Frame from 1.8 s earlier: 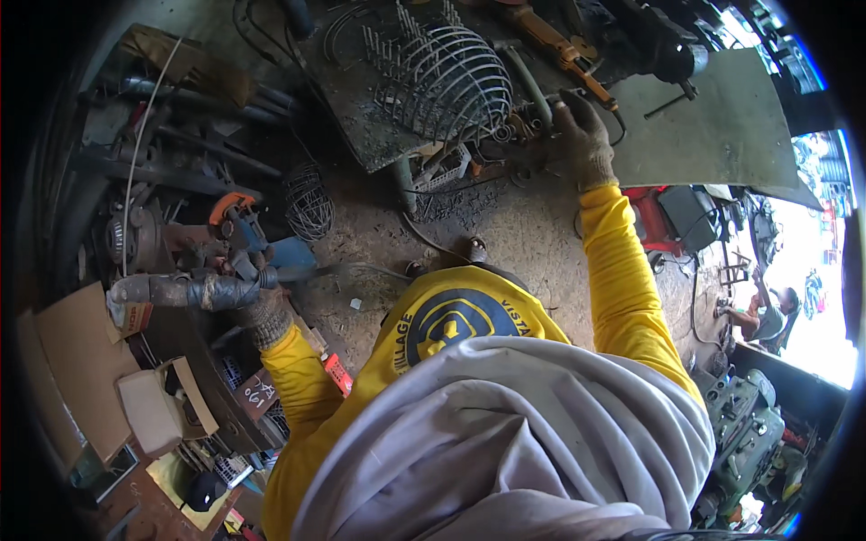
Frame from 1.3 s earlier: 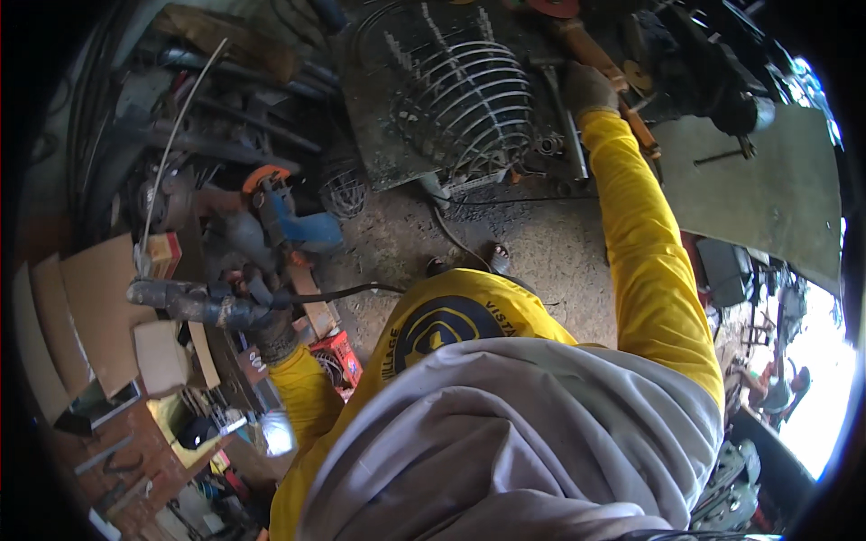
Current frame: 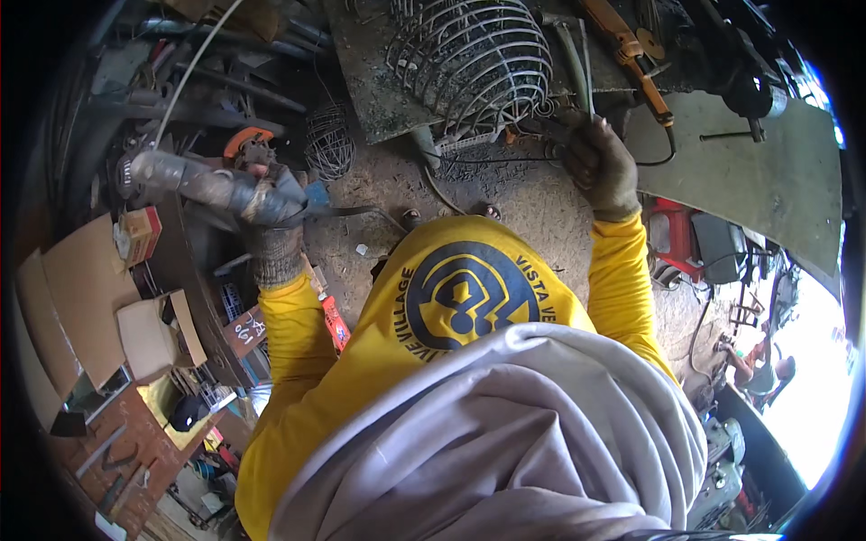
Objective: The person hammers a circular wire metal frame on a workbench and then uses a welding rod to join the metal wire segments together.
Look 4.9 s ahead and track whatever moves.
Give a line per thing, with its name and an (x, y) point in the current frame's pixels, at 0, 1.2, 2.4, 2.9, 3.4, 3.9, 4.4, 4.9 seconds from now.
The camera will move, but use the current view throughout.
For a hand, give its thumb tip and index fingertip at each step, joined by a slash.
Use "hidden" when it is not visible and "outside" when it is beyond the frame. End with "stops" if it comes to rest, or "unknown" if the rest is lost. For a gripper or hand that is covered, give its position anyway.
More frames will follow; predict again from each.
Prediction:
welding electrode holder with rod: (210, 184) (271, 217) (280, 228) (291, 234) (275, 257) (261, 233) (241, 208) (237, 147)
dark metal pliers: (544, 126) (528, 154) (532, 146) (528, 137) stops
left hand: (236, 196)/(255, 179) (307, 211)/(317, 213) (310, 237)/(319, 224) (328, 244)/(320, 229) (315, 264)/(306, 245) (292, 245)/(284, 229) (238, 227)/(250, 211) (254, 188)/(238, 160)
right hand: (596, 130)/(566, 113) (562, 157)/(563, 135) (539, 137)/(541, 122) (539, 134)/(540, 118) (538, 133)/(540, 115) (550, 140)/(553, 119) stops

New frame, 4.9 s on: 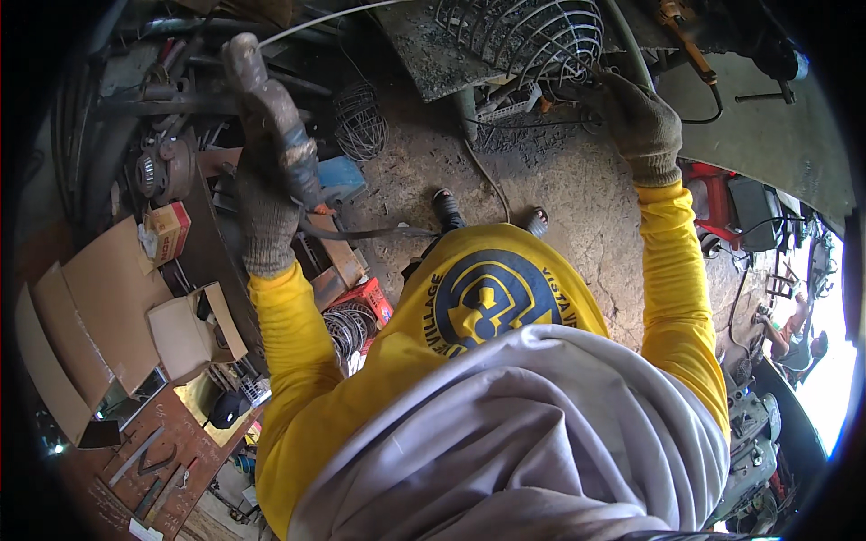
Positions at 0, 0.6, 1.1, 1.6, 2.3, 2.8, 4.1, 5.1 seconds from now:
welding electrode holder with rod: (273, 111) (259, 91) (269, 105) (276, 107) (243, 219) (289, 218) (299, 196) (283, 219)
dark metal pliers: (587, 92) (602, 82) (588, 86) stops
left hand: (295, 153)/(275, 126) (281, 132)/(272, 111) (296, 146)/(279, 121) (291, 156)/(280, 128) (298, 201)/(288, 185) (326, 214)/(320, 198) (330, 204)/(328, 191) (331, 221)/(326, 208)

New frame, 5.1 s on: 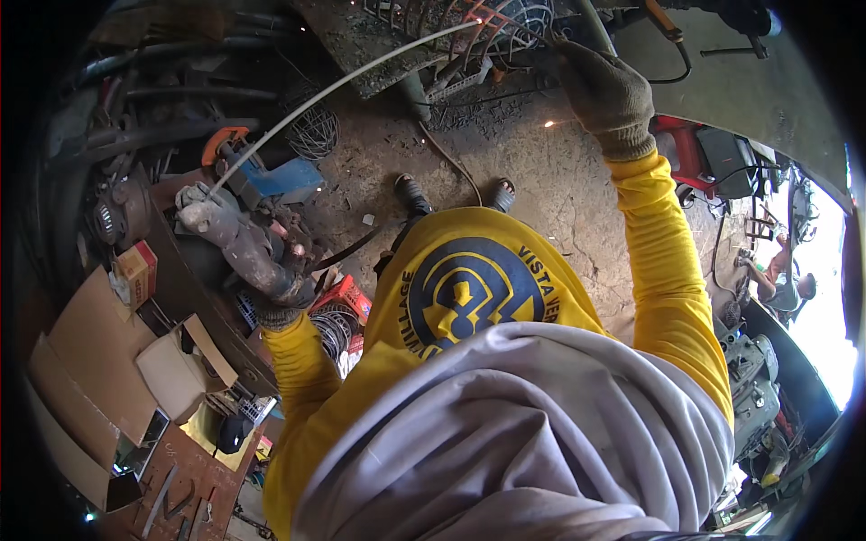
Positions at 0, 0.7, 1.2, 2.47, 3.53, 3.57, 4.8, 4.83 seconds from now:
welding electrode holder with rod: (241, 245) (251, 220) (246, 231) (258, 211) (253, 211) (253, 211) (238, 222) (240, 224)
left hand: (289, 238)/(282, 225) (292, 230)/(283, 217) (293, 234)/(283, 220) (300, 216)/(289, 202) (301, 224)/(292, 212) (301, 223)/(293, 211) (292, 217)/(282, 200) (293, 218)/(282, 202)

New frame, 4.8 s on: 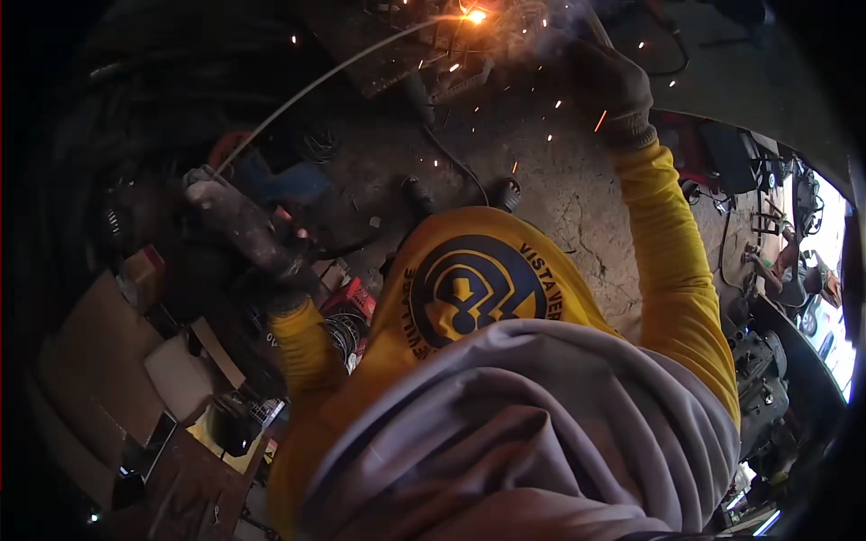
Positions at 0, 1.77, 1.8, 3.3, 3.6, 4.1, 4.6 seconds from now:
welding electrode holder with rod: (244, 227) (254, 221) (254, 220) (266, 206) (251, 217) (265, 212) (268, 207)
left hand: (296, 221)/(285, 205) (285, 226)/(285, 208) (289, 228)/(287, 210) (274, 223)/(283, 202) (284, 226)/(286, 208) (293, 218)/(291, 205) (294, 210)/(294, 201)

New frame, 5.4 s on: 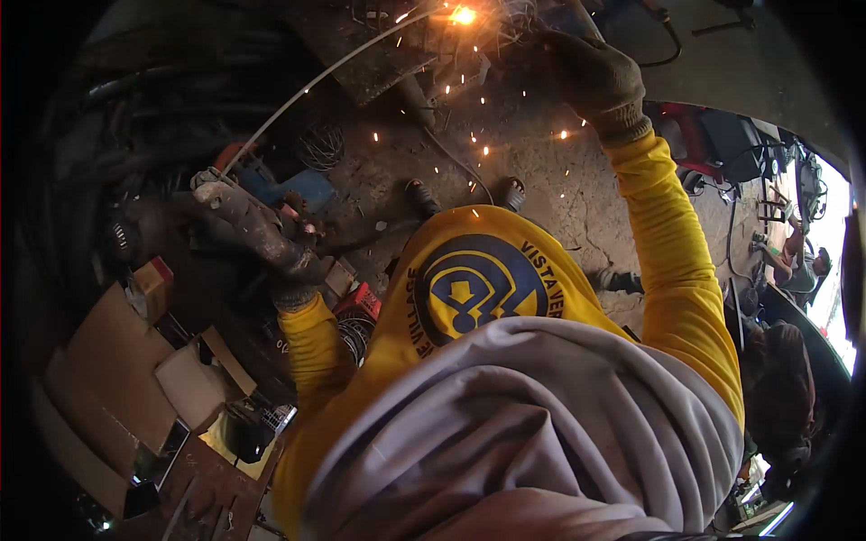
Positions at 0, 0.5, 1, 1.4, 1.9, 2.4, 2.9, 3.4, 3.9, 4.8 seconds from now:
welding electrode holder with rod: (254, 225) (251, 224) (249, 239) (261, 230) (798, 133) (812, 153) hidden (734, 3) hidden hidden
steel hammer with pipe handle: (582, 19) (582, 19) (582, 19) (582, 19) (582, 19) (582, 19) (582, 19) (582, 19) (582, 19) outside
round wire cage frame: (457, 23) (457, 23) (457, 23) (457, 23) (457, 23) (457, 23) (457, 23) (457, 23) (457, 23) outside
dark metal pliers: (525, 45) (529, 40) outside hidden hidden hidden hidden hidden hidden hidden
left hand: (281, 216)/(282, 198) (278, 217)/(278, 203) (278, 228)/(280, 217) (278, 214)/(296, 205) (694, 160)/(707, 119) (606, 136)/(598, 96) (459, 141)/(453, 127) (495, 136)/(477, 125) (370, 96)/(365, 99) outside
right hand: (547, 52)/(542, 34) (542, 51)/(539, 33) outside outside (645, 166)/(665, 101) (771, 132)/(781, 139) unknown

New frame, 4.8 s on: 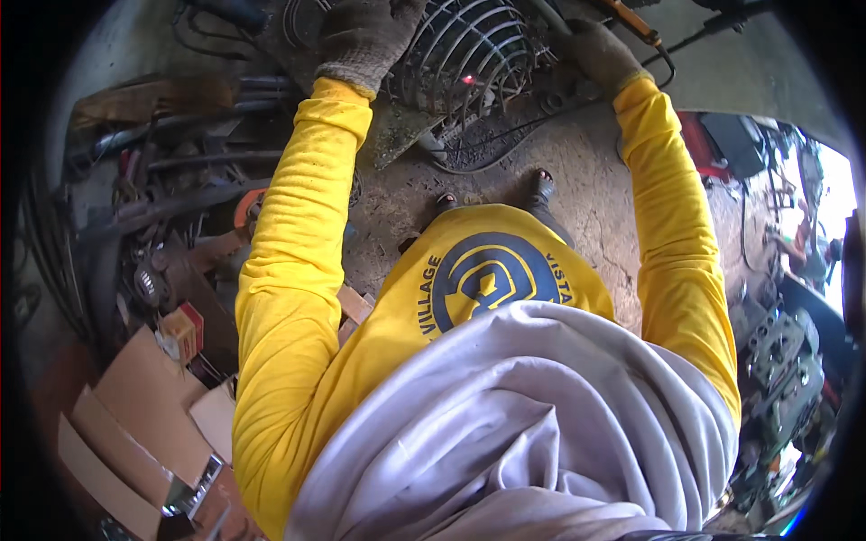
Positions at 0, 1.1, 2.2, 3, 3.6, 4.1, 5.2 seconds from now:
steel hammer with pipe handle: (548, 16) (448, 182) (458, 191) (465, 152) (467, 149) (473, 163) (508, 192)
round wire cage frame: (460, 51) (440, 74) (440, 78) (448, 73) (455, 67) (454, 70) (459, 61)
right hand: (550, 54)/(554, 37) (450, 192)/(467, 160) (447, 192)/(463, 159) (457, 169)/(473, 141) (460, 170)/(478, 141) (459, 178)/(478, 149) (493, 210)/(509, 183)

